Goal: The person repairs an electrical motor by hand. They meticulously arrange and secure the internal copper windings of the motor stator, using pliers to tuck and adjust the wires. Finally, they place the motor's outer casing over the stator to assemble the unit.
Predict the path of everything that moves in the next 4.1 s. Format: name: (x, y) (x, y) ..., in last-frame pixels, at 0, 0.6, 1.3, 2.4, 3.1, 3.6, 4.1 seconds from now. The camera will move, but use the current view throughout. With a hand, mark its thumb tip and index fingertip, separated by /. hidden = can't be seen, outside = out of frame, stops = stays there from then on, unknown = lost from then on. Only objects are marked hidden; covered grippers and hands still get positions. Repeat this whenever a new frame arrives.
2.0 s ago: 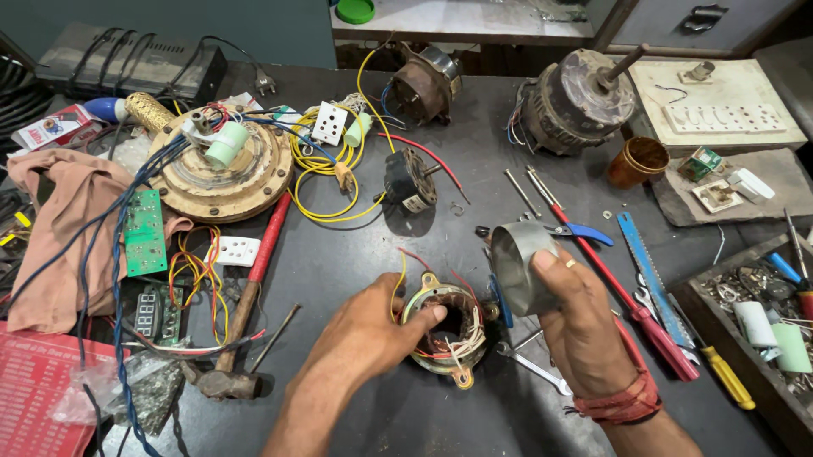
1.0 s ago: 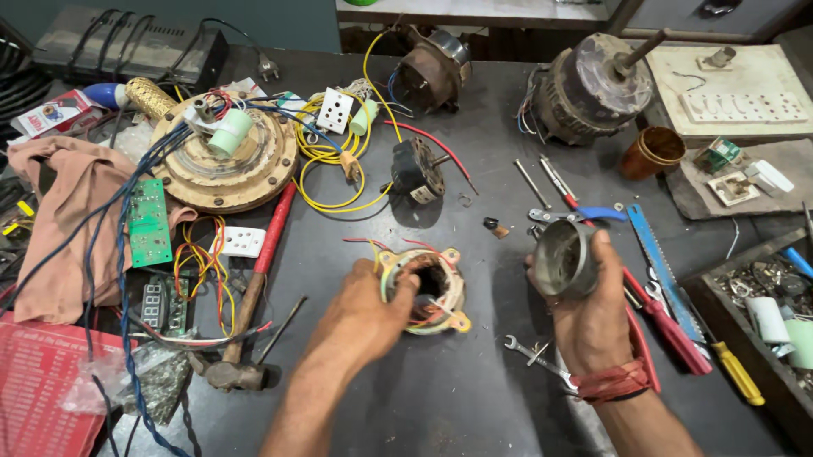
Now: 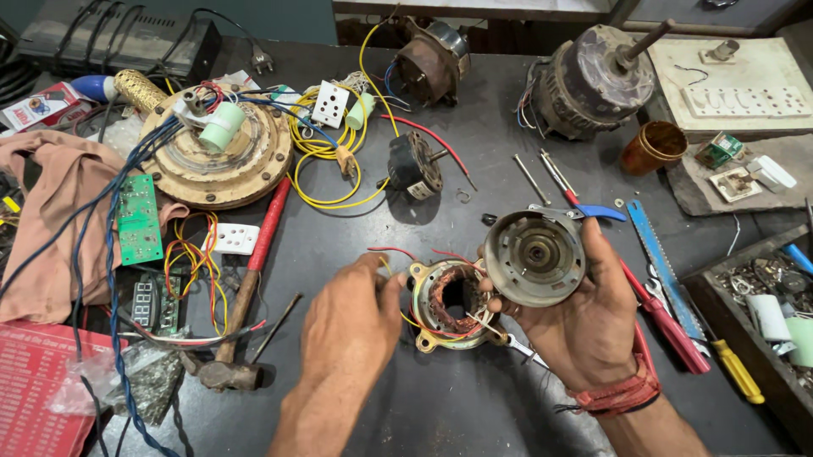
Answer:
grey metal motor casing cup: (535, 258) (465, 295) (467, 291) (465, 293) (410, 252) (365, 232) (344, 225)
left hand: (402, 276)/(382, 264) (387, 280)/(365, 258) (395, 292)/(365, 274) (488, 348)/(450, 229) (425, 266)/(405, 224) (317, 197)/(397, 208) (282, 193)/(360, 198)
right hand: (596, 222)/(507, 228) (434, 339)/(484, 237) (439, 332)/(489, 233) (441, 348)/(512, 213) (447, 360)/(437, 333) (455, 343)/(438, 312) (483, 312)/(461, 292)

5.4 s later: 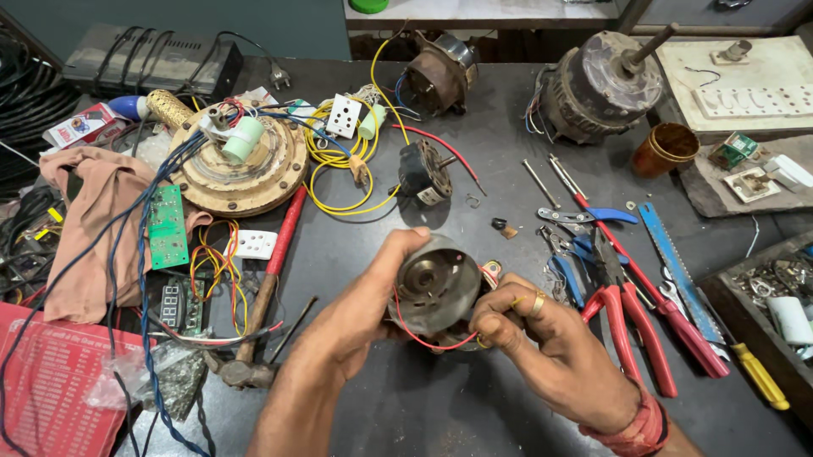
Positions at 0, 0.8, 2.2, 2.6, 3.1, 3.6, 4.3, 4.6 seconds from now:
grey metal motor casing cup: (434, 287) (454, 291) (464, 295) (468, 283) (474, 282) (482, 286) (486, 290) (473, 280)
left hand: (414, 233)/(450, 273) (445, 245)/(452, 277) (483, 288)/(474, 286) (504, 312)/(448, 267) (491, 265)/(464, 271) (461, 246)/(488, 271) (517, 307)/(471, 285) (511, 297)/(445, 269)
right hand: (484, 327)/(476, 331) (462, 320)/(466, 272) (465, 328)/(460, 314) (479, 337)/(470, 327) (477, 331)/(471, 318) (467, 332)/(471, 323) (494, 321)/(480, 315) (503, 315)/(492, 304)

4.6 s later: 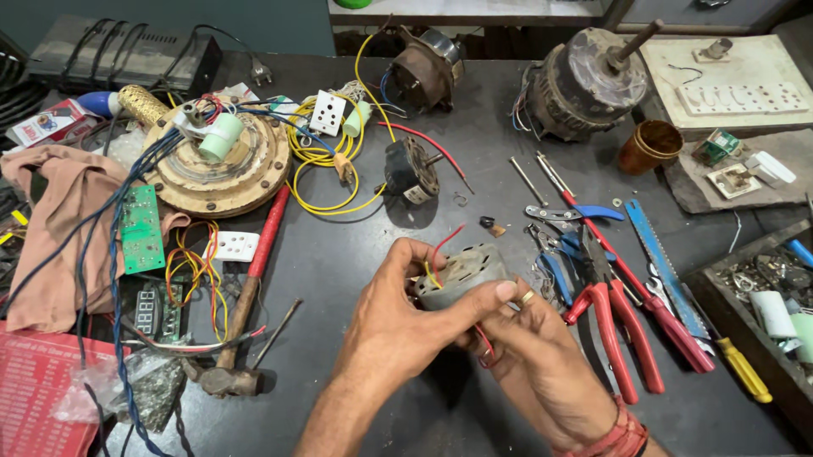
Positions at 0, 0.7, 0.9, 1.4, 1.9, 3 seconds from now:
grey metal motor casing cup: (462, 279) (471, 273) (476, 285) (480, 287) (484, 282) (472, 289)
left hand: (501, 296)/(435, 268) (455, 281)/(449, 272) (440, 268)/(435, 270) (445, 262)/(454, 273) (475, 292)/(474, 272) (471, 311)/(456, 305)
right hand: (493, 314)/(482, 303) (526, 270)/(478, 265) (532, 278)/(485, 275) (543, 289)/(506, 294) (524, 280)/(499, 292) (515, 285)/(487, 297)

